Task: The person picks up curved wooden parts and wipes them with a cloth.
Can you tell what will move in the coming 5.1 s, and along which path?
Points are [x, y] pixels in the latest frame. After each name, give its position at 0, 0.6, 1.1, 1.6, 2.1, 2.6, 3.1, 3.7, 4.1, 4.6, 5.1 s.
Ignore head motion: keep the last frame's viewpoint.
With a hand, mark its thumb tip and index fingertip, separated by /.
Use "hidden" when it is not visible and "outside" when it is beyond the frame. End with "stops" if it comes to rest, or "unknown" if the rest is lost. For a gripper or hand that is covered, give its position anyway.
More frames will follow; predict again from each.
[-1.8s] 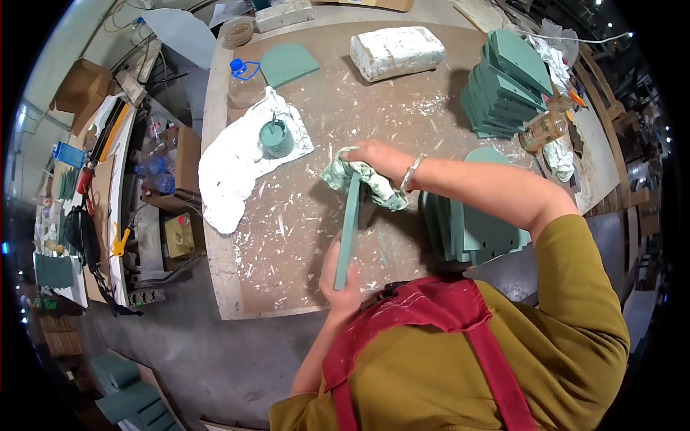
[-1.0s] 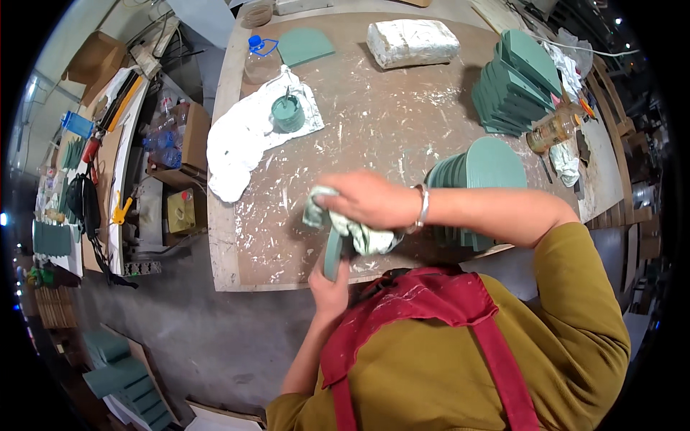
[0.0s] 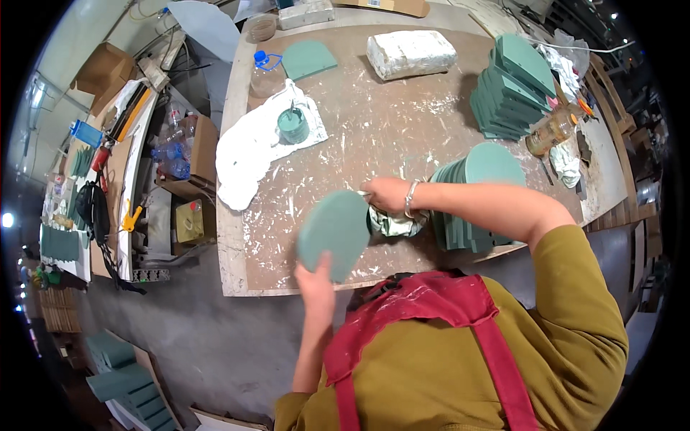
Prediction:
green-stained white wiping cloth: [392, 220] [324, 249] [480, 121] [470, 183] [310, 214] [329, 206] [330, 204] [334, 203] stops
green arched wooden panel: [334, 235] [303, 208] [369, 135] [412, 126] stops
small folded green sandpaper: hidden hidden hidden [520, 185] [520, 185] [514, 185] [540, 179] [554, 183] [544, 156] [473, 192] [464, 208]
left hand: [325, 251]/[316, 239] [287, 217]/[310, 205] [350, 109]/[342, 109] [473, 179]/[459, 117] [296, 185]/[292, 183] [324, 184]/[313, 179] [324, 185]/[314, 174] [420, 212]/[416, 171] [496, 233]/[510, 209] [503, 231]/[512, 208] [504, 232]/[511, 209]
right hand: [361, 200]/[364, 195] [358, 274]/[348, 264] [483, 103]/[476, 98] [471, 137]/[453, 121] [530, 188]/[529, 182] [505, 191]/[508, 179] [533, 188]/[525, 179] [537, 191]/[540, 180] [536, 156]/[526, 143] [470, 198]/[451, 181] [461, 215]/[445, 205]

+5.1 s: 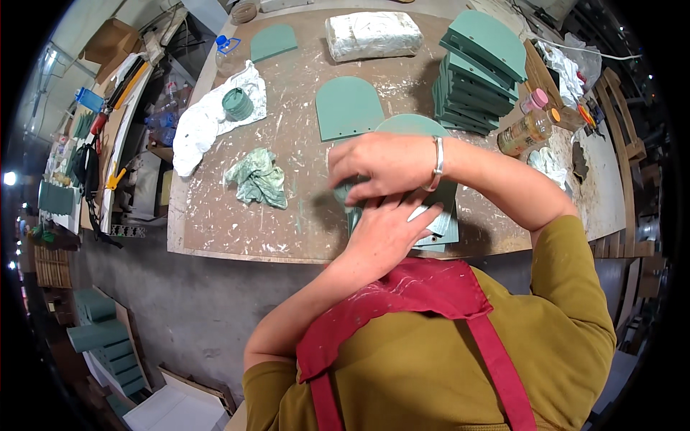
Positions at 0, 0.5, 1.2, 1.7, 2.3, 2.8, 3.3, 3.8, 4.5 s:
green arched wooden panel: [403, 190] [403, 190] [403, 190] [403, 190] [403, 190] [403, 190] [403, 190] [413, 172] [415, 173]
small folded green sandpaper: [345, 192] [354, 161] [364, 131] [361, 157] [384, 105] [381, 119] [416, 100] [424, 99] [463, 142]
left hand: [425, 233]/[437, 205] [428, 233]/[441, 206] [428, 234]/[438, 205] [445, 222]/[450, 182] [447, 222]/[452, 181] [445, 221]/[449, 181] [444, 222]/[448, 183] [434, 212]/[442, 167] [432, 211]/[437, 162]
right hand: [352, 200]/[337, 187] [358, 174]/[347, 158] [365, 140]/[362, 124] [362, 164]/[354, 147] [384, 113]/[381, 97] [378, 127]/[380, 117] [408, 105]/[412, 101] [414, 106]/[421, 98] [457, 147]/[471, 147]

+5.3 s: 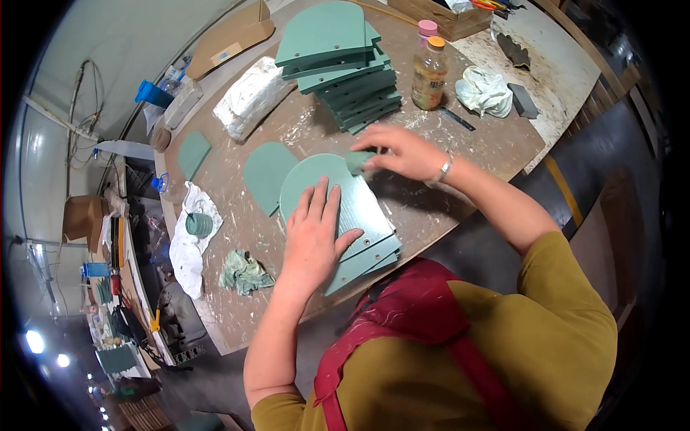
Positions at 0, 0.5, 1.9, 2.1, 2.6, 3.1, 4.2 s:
green-stained white wiping cloth: [245, 273] [245, 273] [245, 273] [245, 273] [245, 273] [251, 271] [284, 221]
green arched wooden panel: [334, 209] [333, 209] [342, 219] stops
small folded green sandpaper: [359, 162] [370, 177] [383, 271] [340, 287] [411, 233] [346, 209] [332, 213]
left hand: [355, 233]/[332, 189] [349, 230]/[332, 188] [355, 223]/[334, 182] [361, 221]/[340, 185] [359, 222]/[339, 186] [256, 274]/[247, 262] [299, 212]/[286, 198]
right hand: [369, 166]/[358, 152] [381, 183]/[368, 163] [386, 282]/[387, 261] [344, 298]/[343, 282] [410, 241]/[420, 227] [357, 209]/[350, 201] [338, 207]/[334, 204]

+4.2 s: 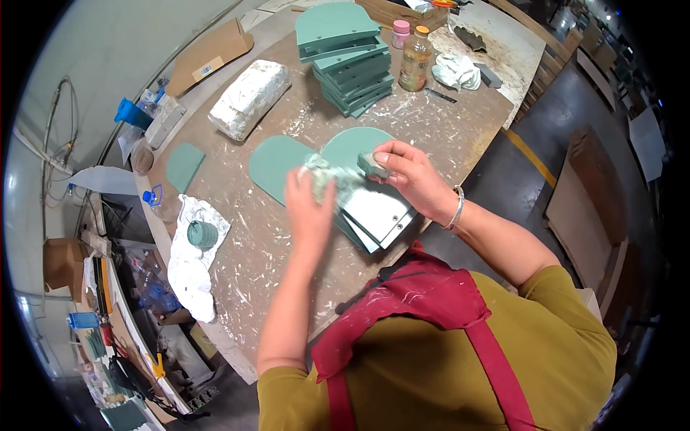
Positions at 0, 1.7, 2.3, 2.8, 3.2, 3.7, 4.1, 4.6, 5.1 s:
green-stained white wiping cloth: [329, 179] [319, 130] [383, 121] [434, 166] [374, 94] [387, 181] [388, 191] [298, 254] [290, 271]
small folded green sandpaper: [373, 165] [345, 215] [342, 217] [332, 224] [335, 218] [350, 120] [343, 136] [363, 125] [390, 152]
left hand: [331, 181]/[313, 172] [318, 127]/[311, 121] [369, 122]/[365, 115] [417, 170]/[421, 160] [358, 83]/[363, 67] [413, 217]/[411, 170] [406, 224]/[416, 201] [295, 264]/[276, 252] [337, 219]/[332, 229]
right hand: [380, 156]/[373, 158] [342, 221]/[343, 212] [341, 222]/[342, 212] [329, 234]/[335, 215] [335, 226]/[335, 211] [355, 108]/[349, 118] [348, 122]/[340, 130] [373, 113]/[359, 120] [403, 138]/[387, 140]

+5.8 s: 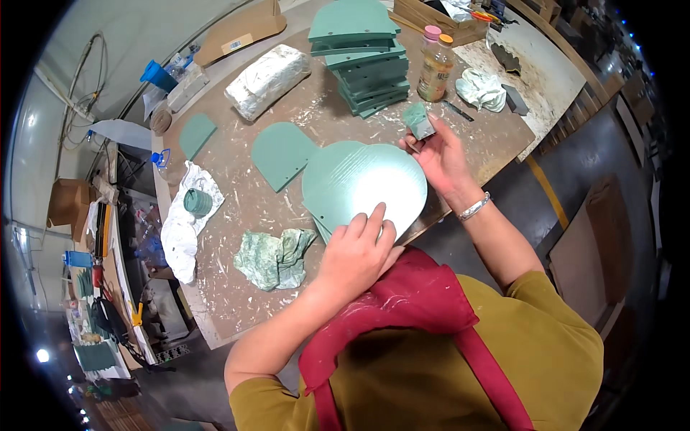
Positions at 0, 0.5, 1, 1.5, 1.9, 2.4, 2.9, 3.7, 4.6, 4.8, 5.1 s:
green arched wooden panel: [372, 192] [354, 181] [366, 172] [360, 181] [361, 181] [361, 177] [356, 180] [351, 180] [359, 176] [358, 177] [365, 174]
small folded green sandpaper: [417, 121] [326, 146] [319, 151] [337, 138] [368, 119] [391, 118] [374, 123] [424, 172] [399, 222] [407, 193] [354, 270]
left hand: [391, 250]/[387, 226] [382, 224]/[381, 194] [386, 224]/[385, 191] [391, 230]/[387, 194] [384, 229]/[383, 194] [383, 229]/[382, 192] [348, 217]/[351, 177] [349, 221]/[346, 175] [353, 208]/[358, 171] [343, 204]/[357, 171] [349, 203]/[359, 169]
right hand: [431, 117]/[416, 118] [327, 154]/[323, 136] [315, 155]/[317, 143] [338, 142]/[344, 133] [364, 126]/[373, 118] [386, 123]/[395, 115] [375, 124]/[369, 114] [433, 179]/[421, 159] [403, 235]/[404, 212] [406, 209]/[415, 191] [356, 282]/[362, 262]

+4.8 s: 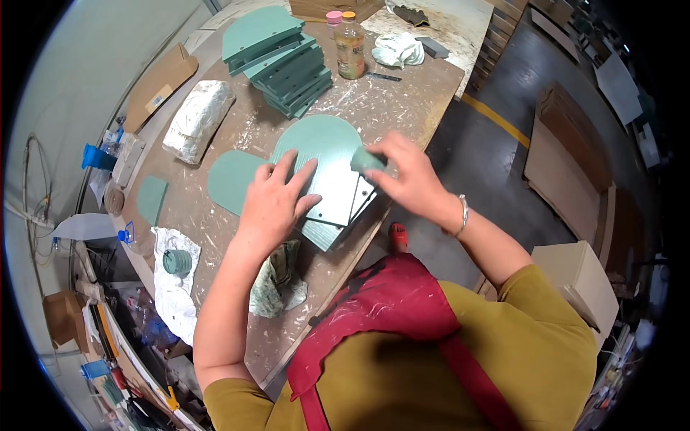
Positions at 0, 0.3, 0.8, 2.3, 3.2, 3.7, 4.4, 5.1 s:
green-stained white wiping cloth: [277, 280] [277, 280] [277, 280] [292, 218] [334, 136] [342, 123] [267, 247] [267, 247]
green arched wooden panel: [315, 170] [320, 165] [325, 187] [319, 173] [319, 173] [319, 173] [319, 173] [320, 183]
small folded green sandpaper: [367, 162] [349, 254] [390, 186] [333, 142] [315, 205] [312, 205] [375, 121] [369, 144]
left hand: [312, 199]/[311, 162] [316, 196]/[312, 160] [331, 198]/[322, 151] [320, 236]/[307, 209] [353, 148]/[345, 135] [343, 120]/[331, 115] [339, 216]/[311, 173] [360, 220]/[343, 179]
right hand: [372, 176]/[373, 157] [356, 265]/[353, 242] [394, 195]/[392, 174] [341, 137]/[333, 133] [317, 214]/[312, 195] [309, 219]/[307, 198] [384, 128]/[374, 113] [381, 145]/[361, 135]

